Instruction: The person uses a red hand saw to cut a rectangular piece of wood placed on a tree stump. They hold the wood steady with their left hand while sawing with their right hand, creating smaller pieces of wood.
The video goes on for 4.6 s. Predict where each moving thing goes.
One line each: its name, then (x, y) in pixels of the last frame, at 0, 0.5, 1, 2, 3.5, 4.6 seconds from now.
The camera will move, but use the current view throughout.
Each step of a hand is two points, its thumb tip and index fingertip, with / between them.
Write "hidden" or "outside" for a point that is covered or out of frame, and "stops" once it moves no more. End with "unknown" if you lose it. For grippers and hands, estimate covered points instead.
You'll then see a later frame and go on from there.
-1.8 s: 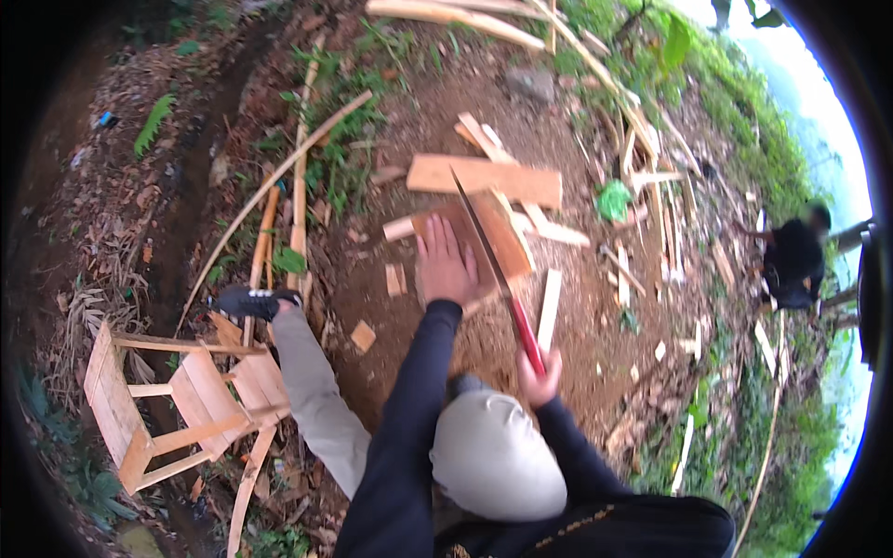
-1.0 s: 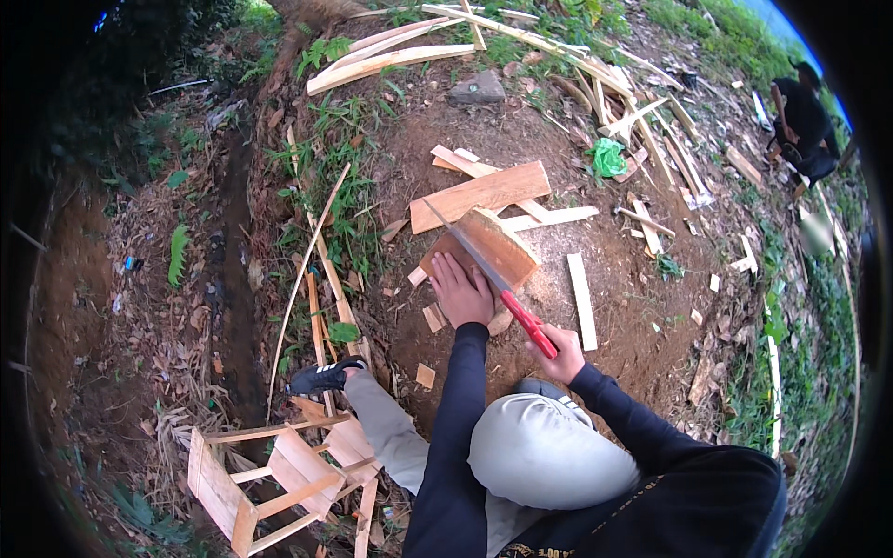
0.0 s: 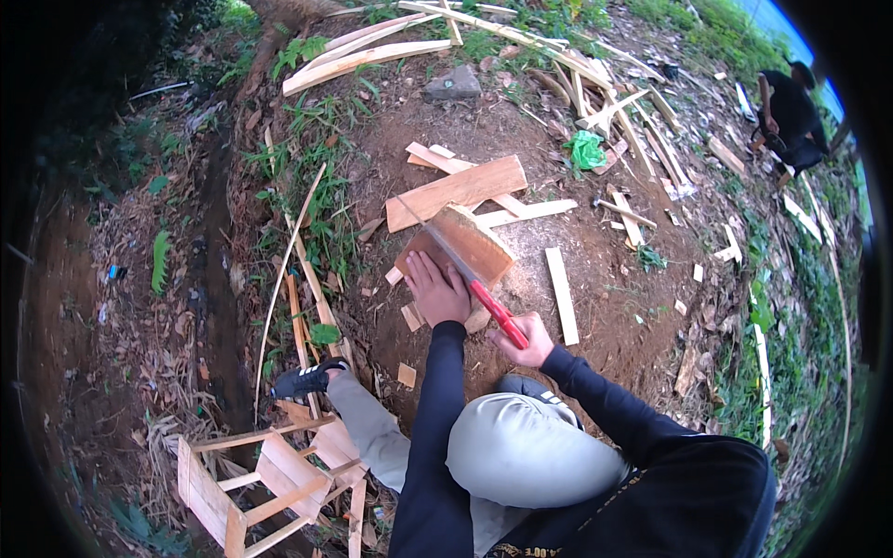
red-handled hand saw: (467, 275) (493, 295) (485, 271) (485, 261) (494, 285) (521, 302)
right hand: (494, 342)/(516, 345) (531, 355)/(546, 359) (526, 337)/(539, 345) (529, 309)/(536, 314) (536, 348)/(542, 352) (546, 348)/(551, 345)

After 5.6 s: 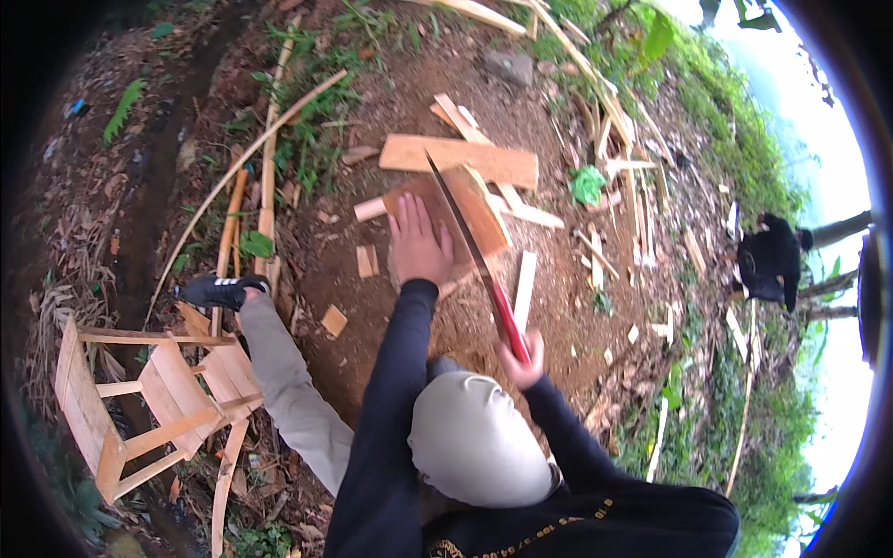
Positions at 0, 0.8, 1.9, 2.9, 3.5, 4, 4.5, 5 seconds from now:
red-handled hand saw: (484, 272) (499, 279) (489, 259) (497, 266) (485, 245) (494, 266) (491, 227) (488, 257)
right hand: (500, 343)/(510, 353) (509, 347)/(517, 351) (506, 333)/(514, 344) (508, 327)/(513, 332) (502, 315)/(510, 325) (506, 338)/(517, 347) (502, 303)/(513, 314) (508, 330)/(519, 341)

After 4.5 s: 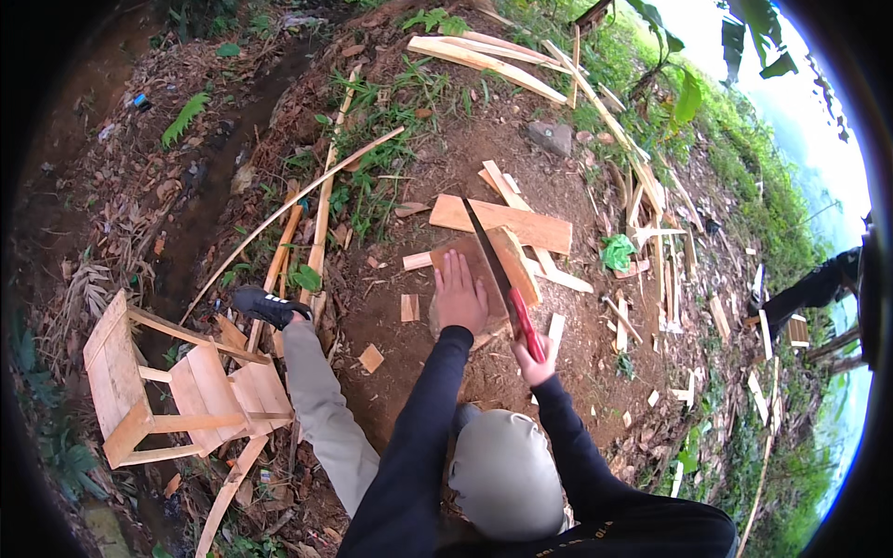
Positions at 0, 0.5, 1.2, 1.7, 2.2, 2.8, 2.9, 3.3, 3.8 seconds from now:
red-handled hand saw: (505, 286) (501, 313) (501, 304) (518, 328) (498, 282) (506, 322) (498, 294) (503, 281) (497, 304)
right hand: (511, 355)/(521, 366) (515, 380)/(525, 390) (510, 368)/(517, 378) (526, 385)/(534, 396) (517, 348)/(524, 357) (514, 380)/(522, 393) (511, 360)/(517, 371) (511, 346)/(511, 346) (512, 369)/(516, 377)

